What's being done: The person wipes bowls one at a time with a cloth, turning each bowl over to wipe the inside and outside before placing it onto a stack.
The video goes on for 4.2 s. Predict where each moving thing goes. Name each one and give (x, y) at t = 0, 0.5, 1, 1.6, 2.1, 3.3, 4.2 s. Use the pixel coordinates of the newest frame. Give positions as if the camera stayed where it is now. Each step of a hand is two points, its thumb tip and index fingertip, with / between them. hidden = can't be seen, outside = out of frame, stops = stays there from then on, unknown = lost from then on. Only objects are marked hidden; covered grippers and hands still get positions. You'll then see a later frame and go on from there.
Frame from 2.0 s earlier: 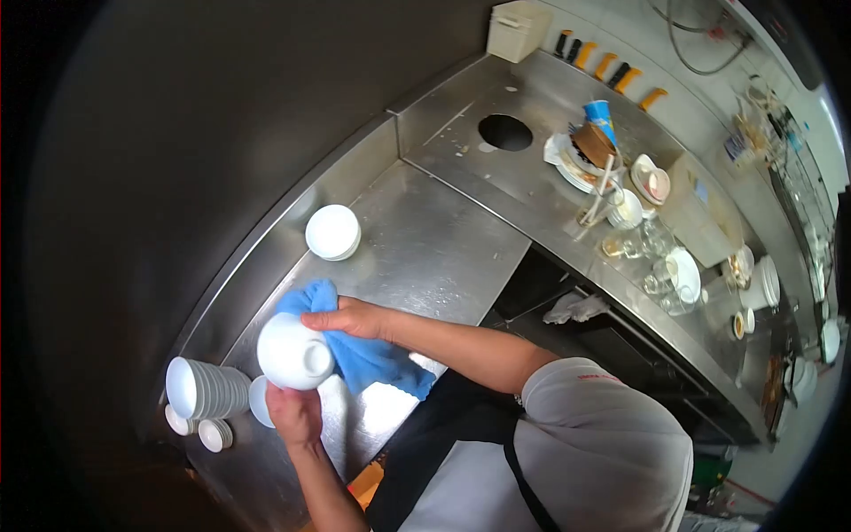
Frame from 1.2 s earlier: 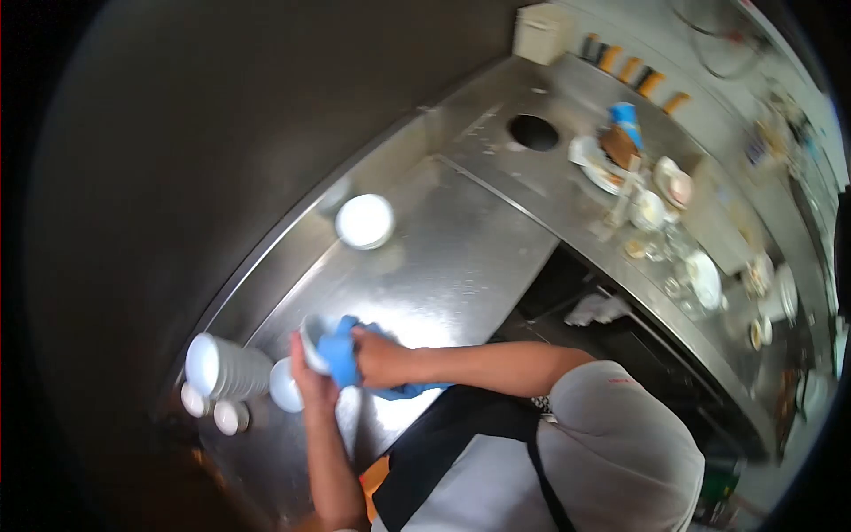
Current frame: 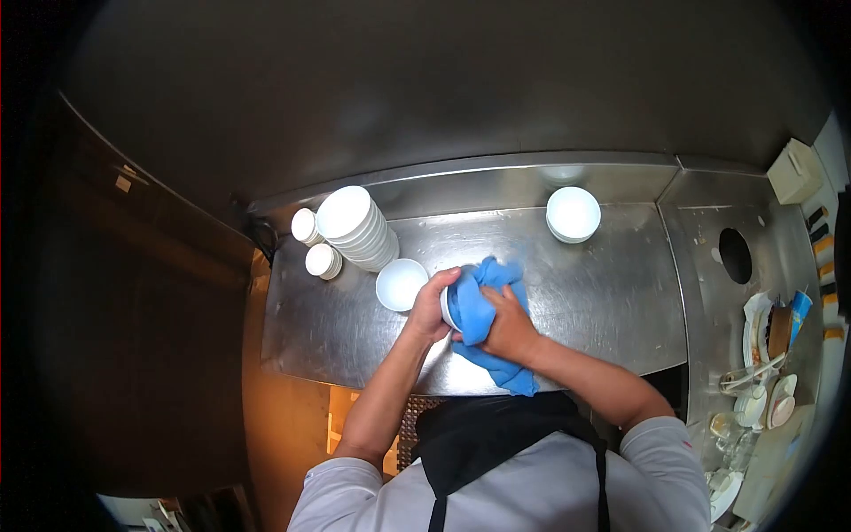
blue cloth: (487, 311) (515, 291) (510, 293) (518, 320) (553, 330) (510, 281) (540, 263)
white bowl: (452, 303) (471, 284) (477, 268) (398, 282) stops
white bowl: (573, 213) (573, 213) (573, 213) (573, 213) (574, 212) (493, 275) (474, 292)
left hand: (449, 268)/(474, 274) (451, 293)/(468, 273) (492, 311)/(493, 292) (417, 306)/(418, 295) (562, 245)/(572, 227) (499, 293)/(504, 288) (443, 261)/(484, 261)
right hand: (460, 347)/(466, 298) (524, 235)/(523, 237) (514, 237)/(485, 247) (542, 268)/(529, 269) (559, 304)/(550, 295) (493, 280)/(500, 260) (510, 266)/(519, 242)

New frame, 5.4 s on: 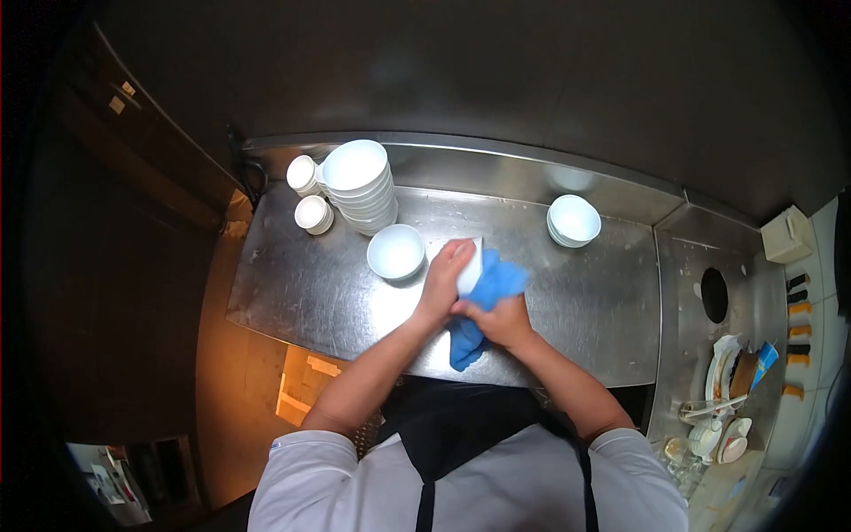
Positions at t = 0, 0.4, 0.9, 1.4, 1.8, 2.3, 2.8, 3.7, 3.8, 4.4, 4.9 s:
blue cloth: (488, 293) (491, 291) (529, 277) (501, 315) (488, 302) (500, 306) (558, 322) (522, 283) (482, 270) (524, 271) (527, 274)
white bowl: (468, 266) (467, 272) (468, 262) (472, 254) (395, 248) (332, 247) stops
white bowl: (574, 219) (574, 219) (574, 219) (574, 219) (574, 219) (574, 219) (580, 220) (496, 255) (496, 251) (498, 231) (465, 276)
left hand: (464, 245)/(479, 247) (458, 234)/(477, 239) (459, 269)/(473, 261) (480, 296)/(490, 281) (406, 279)/(413, 271) (364, 263)/(354, 244) (573, 249)/(581, 231) (500, 293)/(504, 289) (479, 295)/(485, 291) (457, 246)/(458, 218) (452, 238)/(489, 251)
right hand: (452, 312)/(470, 274) (461, 305)/(472, 268) (498, 292)/(510, 276) (517, 241)/(482, 253) (513, 247)/(477, 261) (532, 253)/(496, 262) (580, 282)/(563, 282) (514, 264)/(521, 245) (467, 282)/(487, 247) (524, 239)/(526, 221) (483, 291)/(485, 268)

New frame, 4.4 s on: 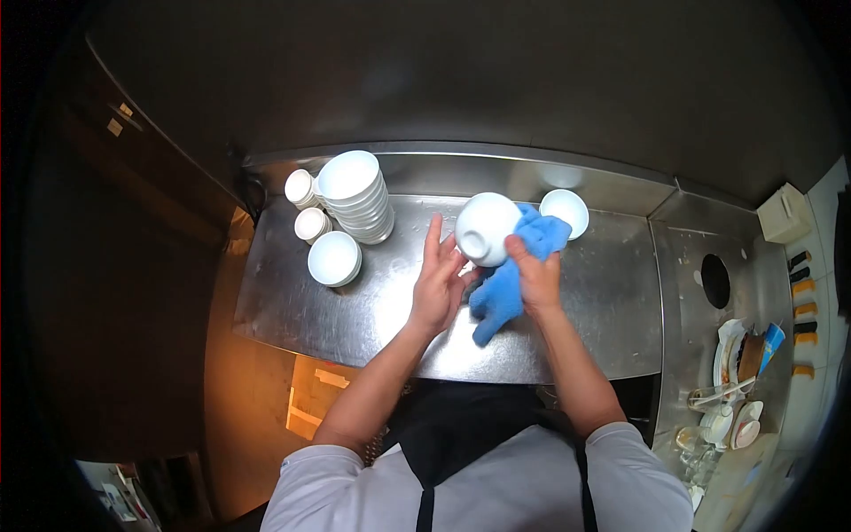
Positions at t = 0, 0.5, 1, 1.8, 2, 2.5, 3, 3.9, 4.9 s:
blue cloth: (516, 266) (519, 268) (463, 298) (480, 287) (501, 264) (462, 295) (491, 304) (543, 318) (507, 279)
white bowl: (488, 229) (460, 275) (452, 271) (461, 257) (473, 259) (338, 258) stops
white bowl: (565, 213) (565, 213) (565, 213) (565, 213) (565, 213) (565, 213) (565, 213) (529, 218) (486, 263)
left hand: (449, 245)/(449, 219) (445, 239)/(482, 249) (445, 245)/(464, 253) (458, 282)/(468, 274) (474, 300)/(479, 290) (363, 289)/(367, 274) (396, 273)/(387, 248) (530, 238)/(531, 240) (487, 298)/(495, 289)
right hand: (513, 234)/(516, 218) (477, 287)/(478, 265) (438, 325)/(441, 293) (461, 303)/(462, 283) (500, 233)/(476, 235) (472, 265)/(468, 258) (513, 277)/(507, 270) (571, 291)/(565, 284) (489, 269)/(495, 253)

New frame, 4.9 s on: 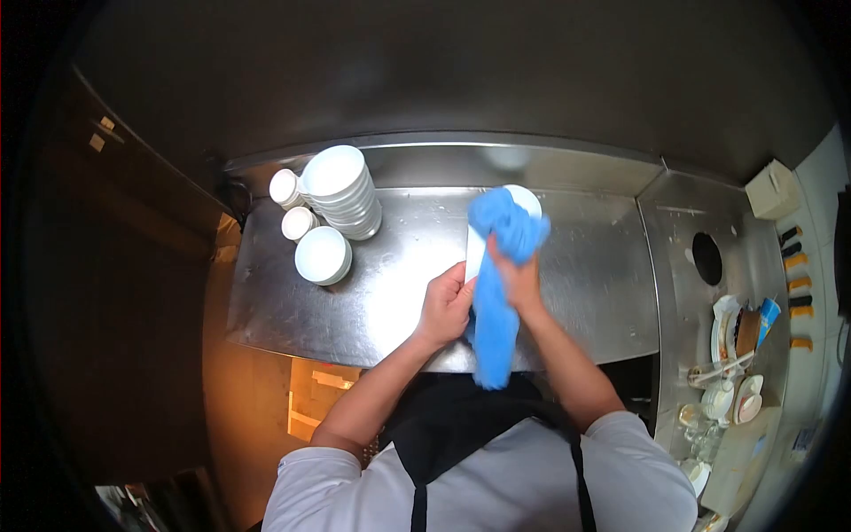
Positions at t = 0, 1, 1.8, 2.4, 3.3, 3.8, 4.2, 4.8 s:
blue cloth: (500, 266) (498, 293) (481, 251) (466, 285) (471, 284) (463, 286) (451, 298) (493, 264)
white bowl: (479, 250) (447, 232) (438, 245) (432, 254) (420, 274) (430, 287) (424, 268) (425, 269)
left hand: (481, 286)/(489, 276) (448, 257)/(458, 237) (465, 276)/(474, 263) (419, 226)/(444, 215) (395, 248)/(425, 242) (435, 253)/(451, 247) (415, 241)/(447, 254) (413, 275)/(424, 264)
right hand: (482, 257)/(486, 241) (468, 264)/(474, 238) (459, 278)/(468, 244) (437, 308)/(429, 278) (455, 296)/(452, 268) (443, 336)/(434, 304) (437, 311)/(431, 287) (461, 283)/(471, 256)

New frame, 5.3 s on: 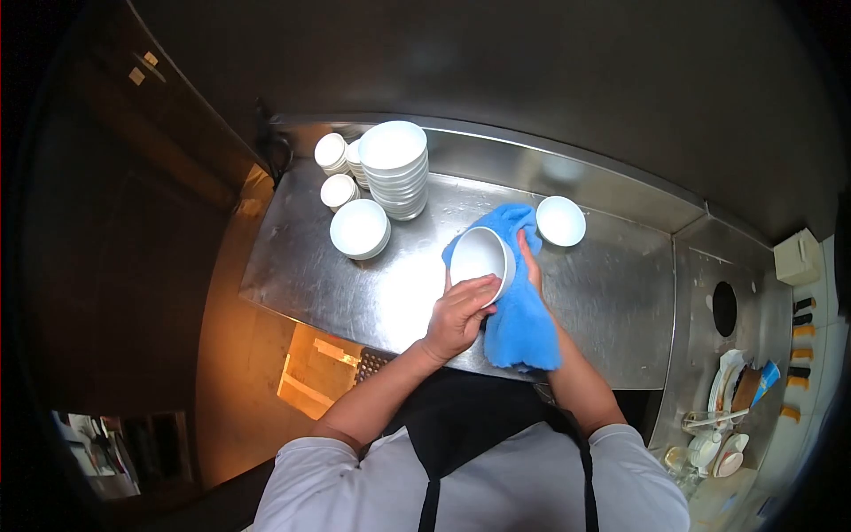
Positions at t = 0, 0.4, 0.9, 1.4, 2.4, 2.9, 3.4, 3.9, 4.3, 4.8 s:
blue cloth: (519, 295) (511, 279) (586, 306) (589, 305) (545, 269) (552, 284) (537, 279) (522, 285) (515, 290) (512, 295)
white bowl: (481, 265) (356, 222) stops
white bowl: (560, 221) (560, 221) (560, 221) (562, 239) (506, 241) (536, 257) (507, 253) (489, 257) (469, 282) (472, 263)
left hand: (493, 306)/(498, 289) (374, 251)/(379, 237) (492, 277)/(494, 250) (557, 249)/(560, 245) (504, 247)/(514, 236) (514, 275)/(533, 260) (496, 230)/(518, 238) (482, 237)/(505, 238) (474, 241)/(500, 250) (458, 244)/(481, 242)
right hand: (521, 230)/(485, 232) (517, 257)/(507, 249) (589, 301)/(596, 285) (620, 287)/(627, 281) (517, 268)/(518, 256) (576, 218)/(552, 223) (484, 300)/(490, 279) (473, 302)/(477, 280) (463, 318)/(464, 294) (451, 320)/(458, 293)

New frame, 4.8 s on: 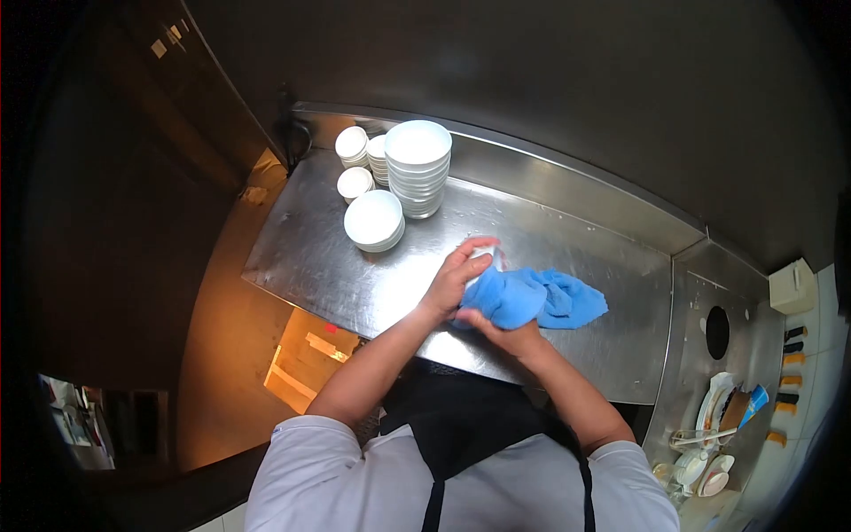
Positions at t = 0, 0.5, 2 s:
blue cloth: (519, 298) (504, 297) (455, 272)
white bowl: (484, 263) (459, 277) (345, 260)
left hand: (474, 242)/(494, 243) (439, 256)/(468, 258) (345, 273)/(326, 238)
right hand: (462, 314)/(470, 290) (495, 264)/(498, 262) (391, 241)/(385, 244)

